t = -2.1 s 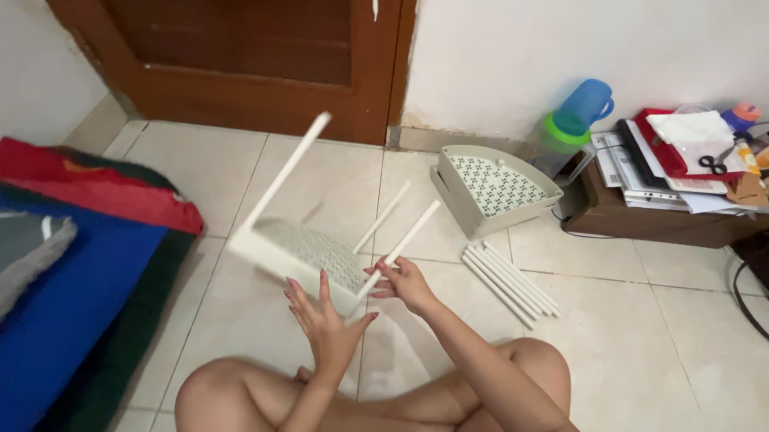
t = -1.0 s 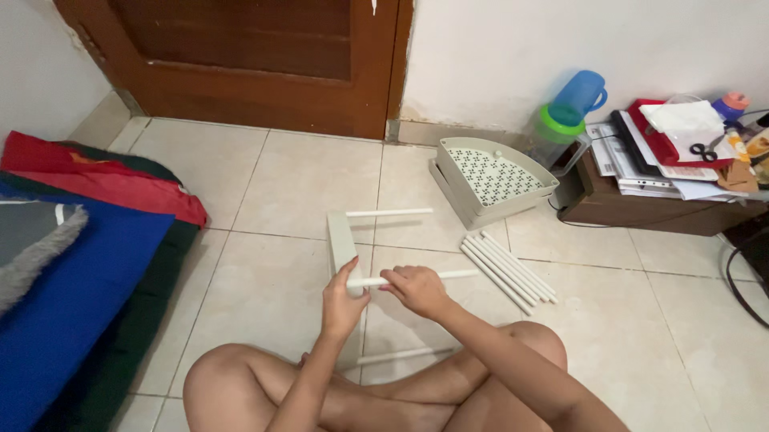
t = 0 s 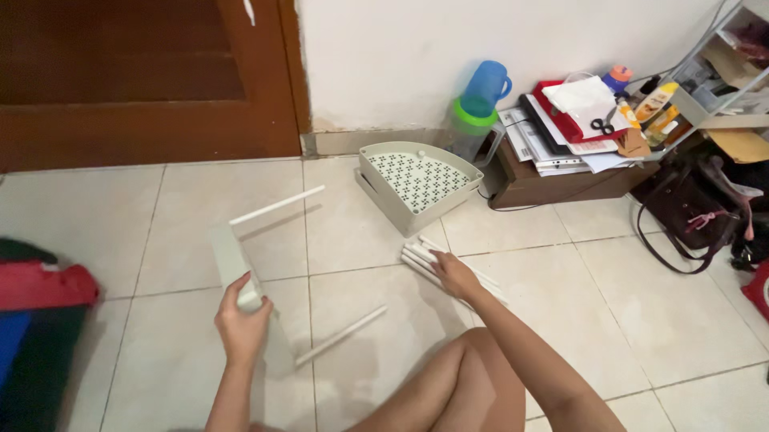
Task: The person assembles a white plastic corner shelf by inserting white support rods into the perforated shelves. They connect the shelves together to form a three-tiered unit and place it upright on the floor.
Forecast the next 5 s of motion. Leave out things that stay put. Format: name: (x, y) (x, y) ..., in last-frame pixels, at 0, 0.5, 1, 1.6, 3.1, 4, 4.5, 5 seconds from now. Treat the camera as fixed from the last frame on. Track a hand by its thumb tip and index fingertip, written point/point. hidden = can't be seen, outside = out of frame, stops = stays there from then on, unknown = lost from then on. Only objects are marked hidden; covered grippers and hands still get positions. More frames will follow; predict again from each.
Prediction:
white perforated corner shelf: (246, 288) (259, 252) (260, 242) (268, 255) (252, 234) (250, 237) (274, 267) (278, 273)
white support rod: (463, 269) (476, 256) hidden hidden hidden hidden hidden hidden
white support rod: (278, 205) (295, 170) (300, 165) (298, 147) (373, 234) (406, 287) (396, 316) (428, 292)
white support rod: (341, 335) (344, 296) (341, 295) (325, 263) (314, 208) (311, 206) (353, 227) (356, 218)
left hand: (264, 298)/(247, 275) (279, 273)/(265, 252) (287, 281)/(275, 260) (311, 304)/(265, 272) (266, 263)/(243, 235) (253, 227)/(232, 220) (279, 320)/(251, 310) (282, 330)/(255, 320)
right hand: (431, 263)/(430, 251) (456, 249)/(447, 231) (386, 236)/(385, 222) (280, 176)/(291, 171) (339, 244)/(341, 236) (403, 294)/(398, 272) (392, 313)/(389, 291) (421, 290)/(418, 282)

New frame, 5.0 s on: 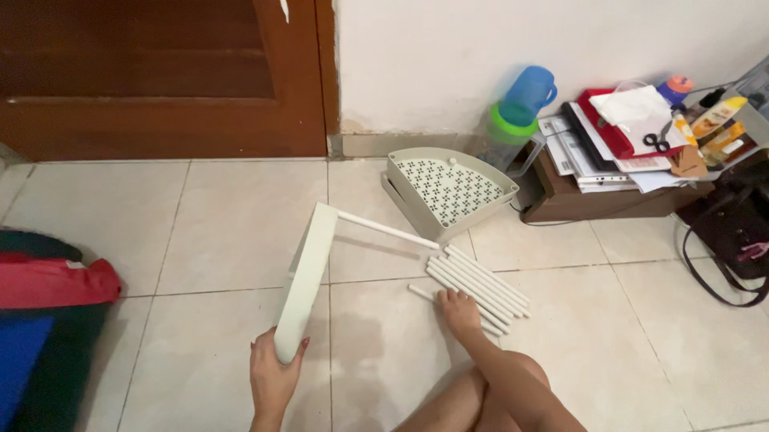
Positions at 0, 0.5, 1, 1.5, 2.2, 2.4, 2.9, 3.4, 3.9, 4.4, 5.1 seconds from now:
white perforated corner shelf: (305, 282) (306, 289) (287, 260) (293, 271) (317, 266) (319, 265) (295, 254) (295, 252) (305, 322) (323, 357) (395, 295)
white support rod: (388, 230) (391, 227) (371, 250) (370, 257) (382, 261) (382, 256) (423, 313) (439, 291) (444, 299) stops
left hand: (306, 341)/(280, 329) (309, 348)/(282, 336) (308, 268)/(262, 245) (315, 261)/(291, 241) (339, 258)/(321, 227) (340, 255)/(322, 224) (309, 245)/(287, 218) (308, 243)/(286, 219) (357, 346)/(360, 319) (347, 410)/(358, 387) (311, 313)/(328, 294)
right hand: (446, 305)/(444, 296) (375, 230)/(383, 211) (327, 251)/(331, 236) (348, 249)/(338, 257) (372, 256)/(373, 250) (374, 256)/(376, 250) (417, 313)/(399, 290) (444, 304)/(452, 272) (412, 318)/(394, 333) (404, 339)/(396, 346) (461, 308)/(454, 288)

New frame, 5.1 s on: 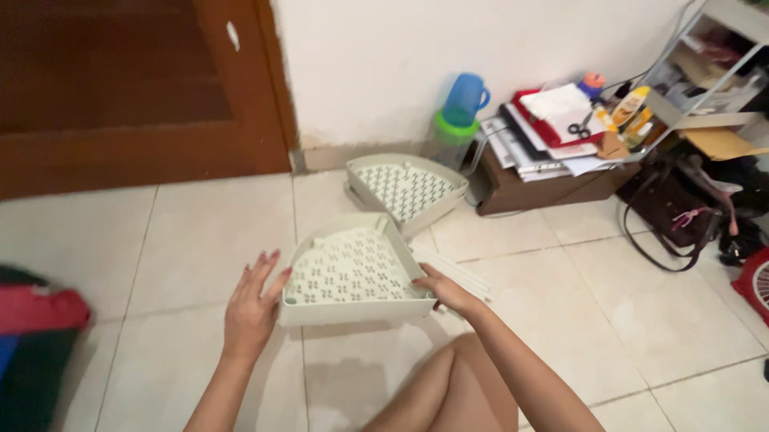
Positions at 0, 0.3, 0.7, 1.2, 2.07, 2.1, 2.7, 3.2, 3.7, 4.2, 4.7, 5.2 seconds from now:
white perforated corner shelf: (352, 271) (389, 161) (412, 167) (404, 174) (405, 177) (405, 177) (405, 177) (405, 177) (405, 177) (405, 177) (406, 180) (393, 169)
bunch of white rods: (459, 276) (459, 276) (459, 276) (459, 276) (459, 276) (459, 276) (435, 273) (419, 271) (419, 266) (416, 259) stops
left hand: (275, 293)/(287, 270) (319, 253)/(302, 227) (309, 285)/(293, 261) (313, 295)/(298, 271) (354, 327)/(352, 318) (357, 330)/(356, 322) (396, 321)/(392, 298) (414, 326)/(408, 264) (423, 309)/(404, 262) (388, 206)/(357, 216) (390, 203)/(368, 210) (366, 196)/(347, 184)
right hand: (416, 282)/(412, 267) (443, 192)/(452, 179) (430, 197)/(459, 189) (418, 190)/(446, 192) (460, 296)/(465, 289) (459, 296)/(464, 290) (421, 316)/(430, 259) (439, 316)/(410, 262) (438, 308)/(415, 251) (471, 178)/(477, 178) (469, 187)/(468, 189) (457, 163)/(455, 160)

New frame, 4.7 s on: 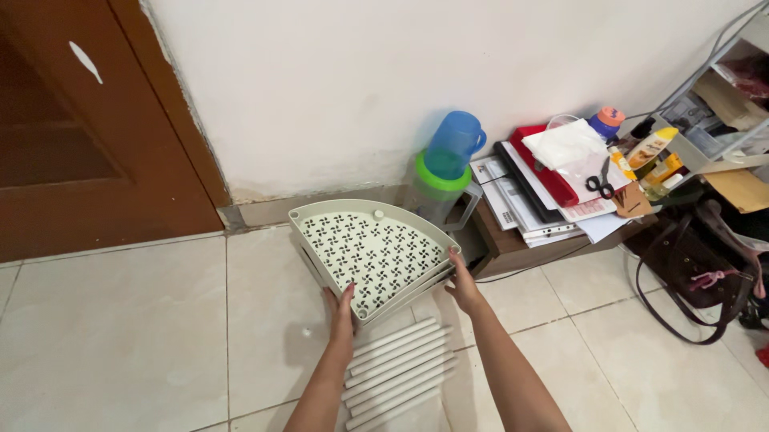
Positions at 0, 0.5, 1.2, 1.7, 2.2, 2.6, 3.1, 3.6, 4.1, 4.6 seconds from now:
white perforated corner shelf: (373, 256) (351, 255) (172, 422) (187, 424) (186, 420) (191, 420) (191, 420) (191, 420) (201, 416) (224, 396)
white support rod: (375, 405) (375, 405) (375, 405) (373, 420) (355, 427) outside outside outside outside outside
left hand: (352, 286)/(324, 284) (315, 287)/(290, 268) outside outside outside outside outside outside outside outside
right hand: (454, 253)/(452, 247) (440, 233)/(437, 226) (267, 352)/(276, 342) outside/(322, 429) outside/(325, 419) (296, 405)/(302, 385) (270, 419)/(283, 403) outside outside outside

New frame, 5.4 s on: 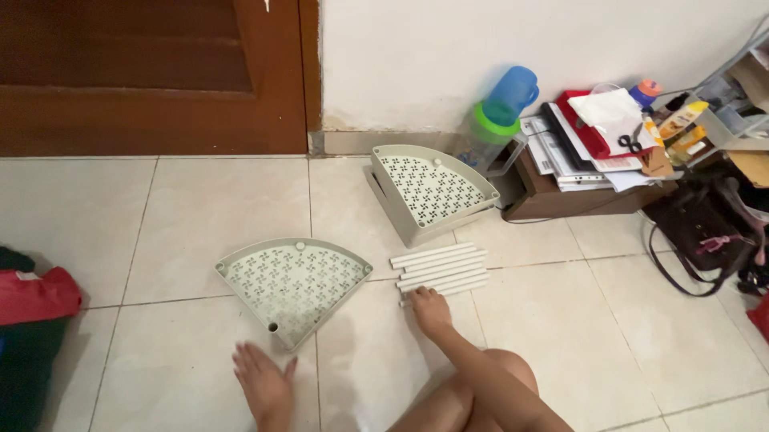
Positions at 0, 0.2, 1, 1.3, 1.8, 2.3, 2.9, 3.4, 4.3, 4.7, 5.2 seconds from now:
white support rod: (445, 293) (440, 296) (404, 274) (395, 286) (368, 286) (355, 311) (322, 323) (249, 347) (189, 323) (196, 311) (185, 310)
white support rod: (282, 338) (282, 338) (243, 327) (242, 333) (241, 320) (217, 304) (197, 275) (209, 232) (268, 211) (291, 211) (289, 212)
white support rod: (446, 283) (446, 283) (446, 283) (446, 283) (446, 283) (446, 283) (443, 287) (436, 276) (403, 261) (411, 274) (388, 277)
left hand: (300, 359)/(252, 343) (338, 360)/(303, 346) (314, 328)/(317, 314) (353, 330)/(351, 305) (368, 343)/(350, 303) (338, 369)/(328, 321) (349, 301)/(332, 278) (305, 350)/(294, 326) (307, 353)/(318, 324) (341, 336)/(353, 312) (338, 339)/(352, 313)
right hand: (414, 306)/(408, 295) (407, 314)/(405, 306) (431, 260)/(439, 256) (423, 271)/(433, 265) (376, 281)/(382, 274) (423, 292)/(422, 282) (426, 299)/(422, 286) (426, 286)/(426, 272) (415, 254)/(423, 245) (425, 263)/(432, 255) (387, 270)/(393, 263)

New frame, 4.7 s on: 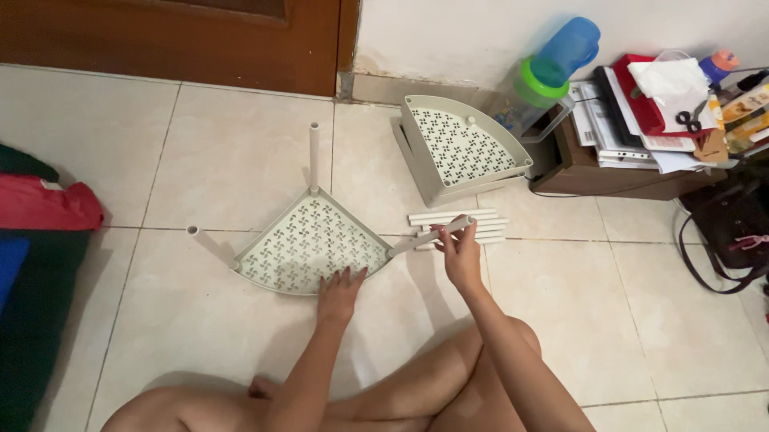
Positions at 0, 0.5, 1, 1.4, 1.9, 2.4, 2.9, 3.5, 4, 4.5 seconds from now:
white perforated corner shelf: (464, 144) (464, 144) (464, 144) (465, 138) (481, 102) (472, 184) (342, 232) (308, 182) (294, 175) (289, 187)
white support rod: (430, 238) (407, 237) (401, 238) stops
left hand: (350, 288)/(364, 268) (347, 291)/(362, 268) (343, 293)/(363, 268) (338, 295)/(361, 270) (362, 283)/(348, 245) (390, 235)/(346, 193) (244, 242)/(244, 206) (108, 199)/(147, 191) (137, 193)/(186, 189) (175, 197)/(190, 197)
right hand: (445, 228)/(454, 221) (406, 231)/(413, 224) (424, 243)/(431, 225) (437, 196)/(446, 186) (456, 164)/(481, 164) (331, 71)/(371, 81) (483, 152)/(465, 145) (432, 155)/(420, 160) (422, 151)/(412, 157) (414, 163)/(412, 168)

